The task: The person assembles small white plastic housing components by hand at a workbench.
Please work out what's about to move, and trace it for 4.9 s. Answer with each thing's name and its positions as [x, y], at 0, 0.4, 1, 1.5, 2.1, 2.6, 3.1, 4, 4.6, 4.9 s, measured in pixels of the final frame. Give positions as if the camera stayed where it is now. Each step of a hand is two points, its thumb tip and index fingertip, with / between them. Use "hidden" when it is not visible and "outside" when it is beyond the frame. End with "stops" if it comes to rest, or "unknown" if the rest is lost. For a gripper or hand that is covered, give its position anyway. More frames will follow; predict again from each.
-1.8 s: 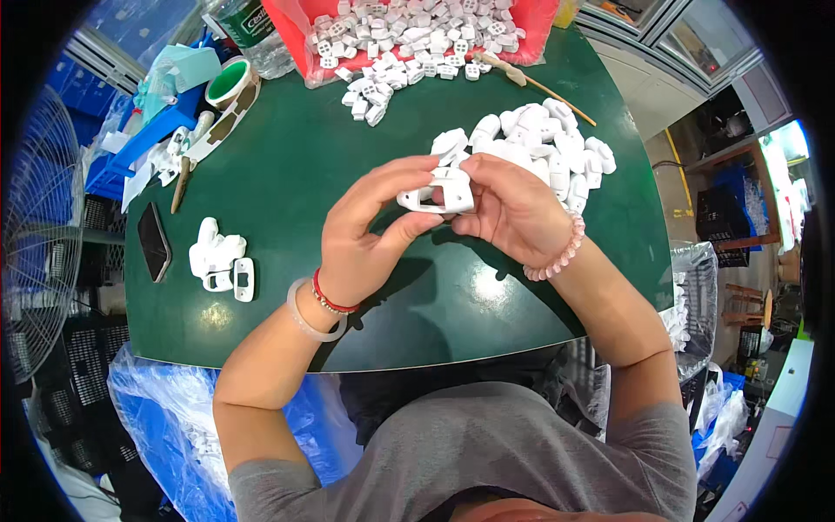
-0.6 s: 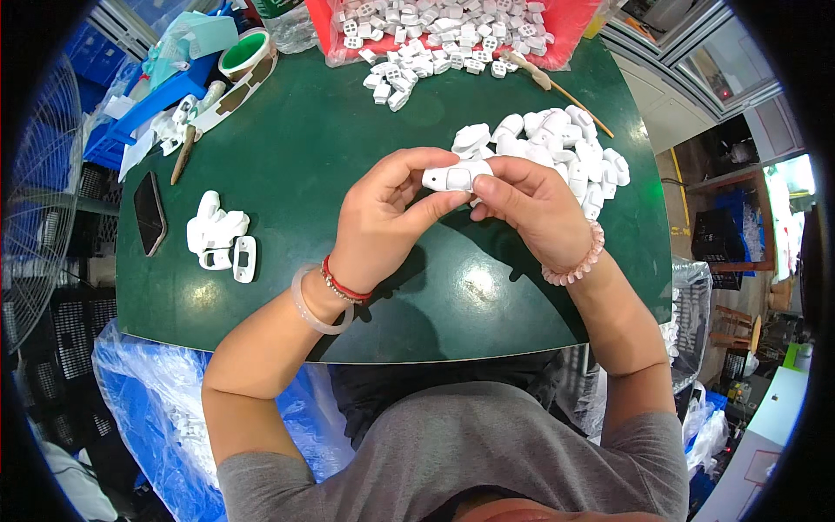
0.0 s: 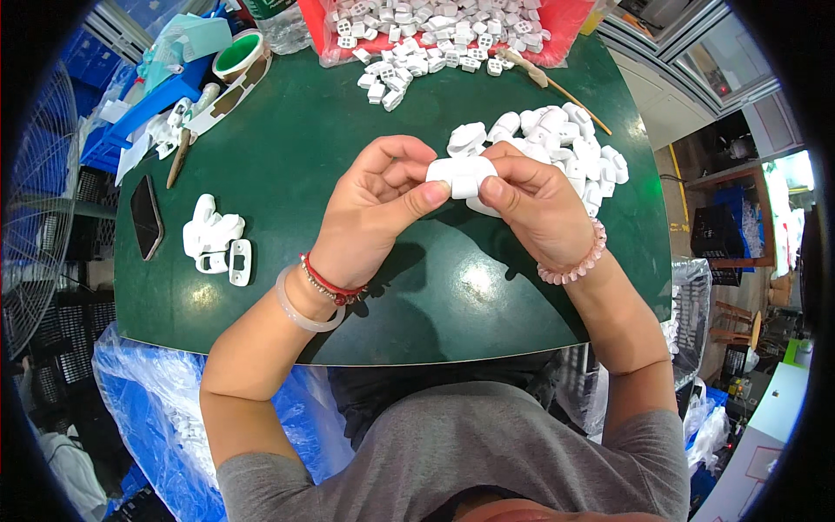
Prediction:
wooden stick tool with wrapped head: [555, 86] [555, 86] [555, 86] [550, 69] [504, 141] [542, 89] [566, 90] [561, 85] stops
white plastic housing: [461, 175] [462, 169] [444, 176] [431, 145] [422, 144] [431, 151] [462, 201] stops
small white plastic insert: [463, 179] [464, 173] [449, 181] [436, 149] [435, 152] [434, 154] [470, 203] hidden hidden hidden
left hand: [438, 184]/[431, 152] [445, 190]/[439, 147] [443, 200]/[438, 156] [427, 172]/[419, 132] [421, 167]/[412, 130] [431, 178]/[424, 141] [462, 222]/[467, 169] [210, 171]/[198, 171] [431, 154]/[442, 102] [441, 194]/[445, 141]
right hand: [486, 182]/[467, 181] [486, 180]/[468, 173] [485, 175]/[468, 166] [547, 77]/[553, 71] [515, 127]/[516, 113] [544, 98]/[543, 88] [535, 83]/[529, 65] [515, 164]/[488, 155] [510, 176]/[487, 158] [516, 170]/[496, 155]

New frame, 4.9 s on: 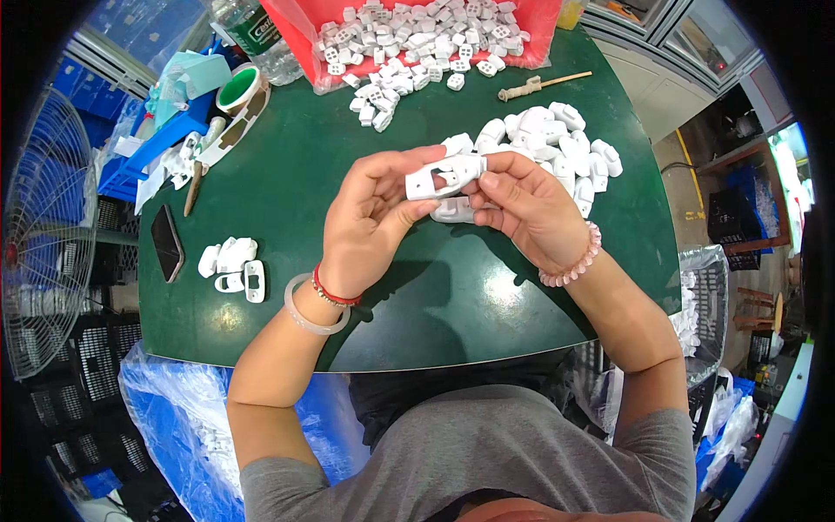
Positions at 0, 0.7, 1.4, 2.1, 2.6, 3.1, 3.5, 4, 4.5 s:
white plastic housing: [441, 177] [450, 188] [460, 191] [457, 200] [460, 203] [505, 156] [549, 168] hidden hidden
small white plastic insert: [470, 168] [456, 188] [464, 193] [459, 203] [466, 208] [507, 161] hidden hidden hidden
left hand: [426, 207]/[421, 158] [435, 212]/[435, 170] [446, 220]/[445, 174] [440, 221]/[444, 177] [442, 220]/[444, 178] [432, 207]/[414, 151] [404, 171]/[403, 152] [412, 166]/[413, 150] [257, 190]/[251, 160]
right hand: [496, 177]/[477, 164] [490, 190]/[469, 183] [488, 186]/[466, 183] [482, 201]/[472, 206] [484, 198]/[464, 198] [534, 153]/[523, 156] [549, 124]/[553, 121] [470, 74]/[478, 64] [495, 161]/[468, 154]

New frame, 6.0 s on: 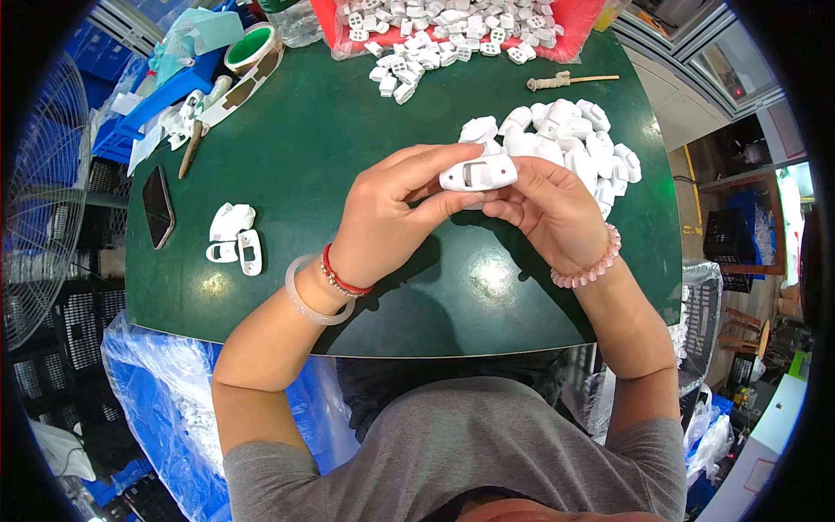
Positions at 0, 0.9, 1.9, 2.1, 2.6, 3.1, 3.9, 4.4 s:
wooden stick tool with wrapped head: [571, 81] [571, 81] [571, 81] [571, 81] [571, 81] [571, 81] [559, 86] [558, 137]
white plastic housing: [478, 174] [477, 175] [478, 179] [546, 123] [572, 149] [498, 181] [446, 148] [457, 154]
small white plastic insert: [481, 174] [479, 178] [479, 186] [547, 129] [569, 150] [499, 183] [448, 147] [461, 152]
left hand: [462, 196]/[473, 153] [463, 195]/[466, 149] [452, 192]/[455, 145] [451, 170]/[450, 137] [454, 177]/[463, 158] [489, 230]/[481, 149] [453, 175]/[440, 123] [458, 184]/[453, 130]
right hand: [520, 161]/[492, 167] [508, 182]/[484, 171] [508, 181]/[491, 178] [570, 125]/[552, 134] [582, 115]/[578, 143] [528, 160]/[518, 167] [560, 102]/[559, 85] [560, 159]/[557, 145]

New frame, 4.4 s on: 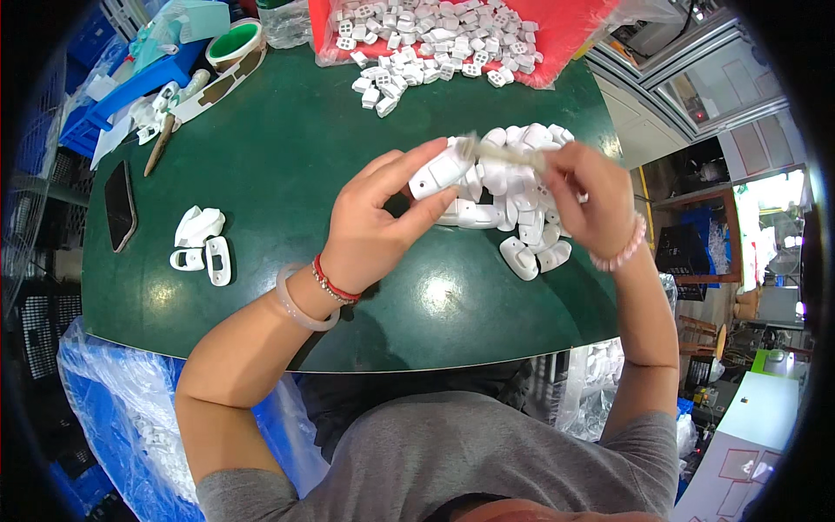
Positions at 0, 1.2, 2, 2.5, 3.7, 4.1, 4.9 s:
wooden stick tool with wrapped head: [540, 161] [537, 116] stops
white plastic housing: [441, 171] [447, 188] hidden hidden hidden hidden hidden
small white plastic insert: hidden [495, 79] [463, 198] [476, 210] [465, 204] [455, 207] [468, 207]
left hand: [440, 200]/[439, 147] [450, 199]/[451, 168] [453, 214]/[453, 178] [360, 193]/[366, 131] [447, 226]/[464, 181] [440, 223]/[460, 182] [444, 210]/[446, 174]
right hand: [538, 181]/[538, 168] [504, 86]/[490, 67] [489, 193]/[463, 201] [487, 204]/[477, 203] [499, 197]/[476, 196] [500, 200]/[474, 203] [497, 199]/[472, 209]

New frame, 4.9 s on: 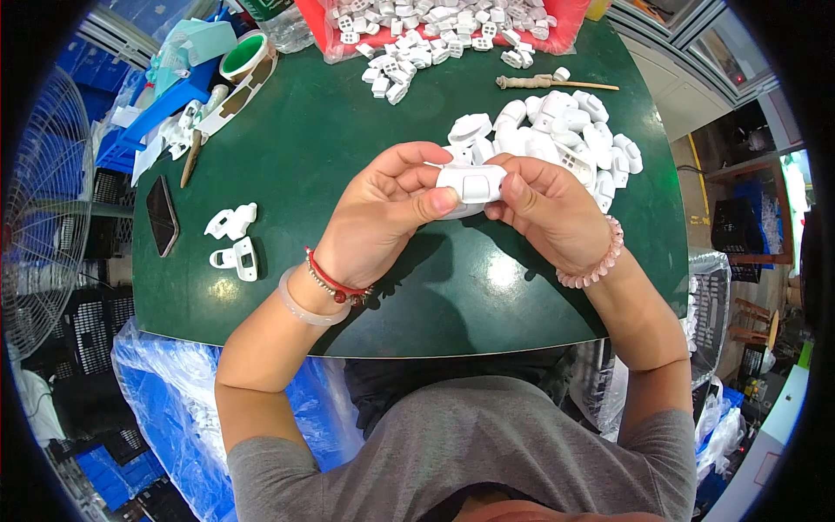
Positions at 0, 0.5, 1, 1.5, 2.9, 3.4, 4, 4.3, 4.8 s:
white plastic housing: [471, 183] [469, 182] [504, 146] [543, 158] hidden hidden hidden hidden hidden
white plastic housing: [218, 223] [218, 223] [218, 223] [218, 223] [213, 207] [482, 155] [442, 149] [474, 184] [485, 185]
small white plastic insert: [475, 187] [474, 188] [506, 151] hidden hidden hidden hidden hidden hidden
small white plastic insert: hidden hidden hidden hidden [491, 167] [498, 159] [494, 161] [476, 184] [482, 184]
left hand: [446, 192]/[450, 154] [446, 199]/[447, 156] [450, 205]/[445, 158] [447, 180]/[449, 156] [220, 204]/[206, 194] [425, 139]/[432, 104] [433, 173]/[435, 119] [459, 205]/[474, 158] [467, 207]/[482, 162]
right hand: [505, 175]/[482, 188] [506, 176]/[474, 177] [532, 145]/[526, 146] [592, 87]/[595, 89] [503, 190]/[489, 148] [508, 185]/[492, 151] [505, 182]/[487, 159] [497, 201]/[473, 176] [514, 175]/[486, 182]

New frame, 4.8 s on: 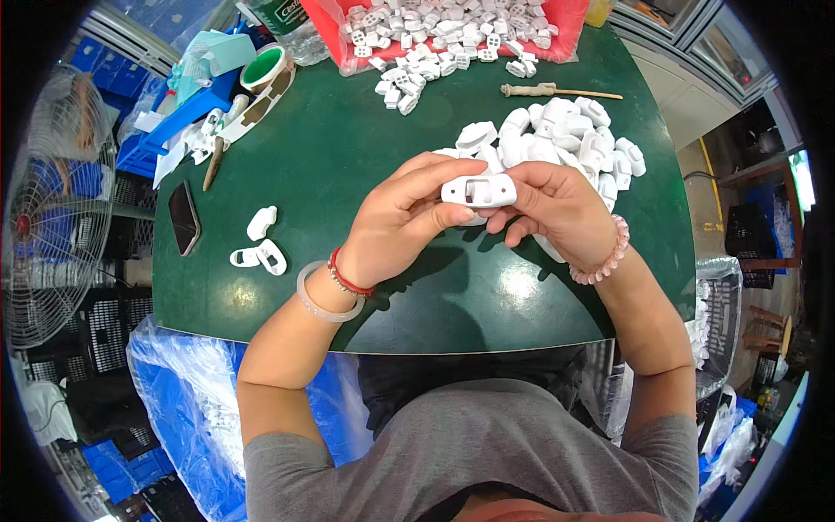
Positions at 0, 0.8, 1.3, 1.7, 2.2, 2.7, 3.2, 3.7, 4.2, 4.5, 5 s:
wooden stick tool with wrapped head: [560, 91] [560, 91] [560, 91] [560, 91] [560, 91] [560, 91] [560, 91] hidden hidden hidden [499, 87]
white plastic housing: [479, 192] [488, 197] [475, 188] [450, 177] [478, 187] [492, 173] [495, 174] [514, 156] [434, 124] [434, 146] [370, 131]
small white plastic insert: [480, 192] [504, 186] [482, 182] [463, 180] [487, 188] hidden hidden hidden hidden hidden [400, 127]
left hand: [465, 214]/[479, 171] [481, 212]/[497, 170] [486, 211]/[491, 165] [441, 188]/[454, 151] [458, 194]/[469, 164] [494, 191]/[490, 157] [497, 195]/[493, 157] [504, 186]/[498, 144] [463, 112]/[453, 92] [469, 143]/[450, 117] [406, 147]/[381, 109]
right hand: [509, 183]/[485, 191] [519, 170]/[501, 177] [536, 167]/[508, 165] [493, 181]/[476, 172] [514, 189]/[494, 189] [558, 151]/[529, 141] [547, 154]/[520, 145] [554, 137]/[549, 108] [573, 59]/[562, 42] [562, 70]/[552, 60] [496, 102]/[500, 84]

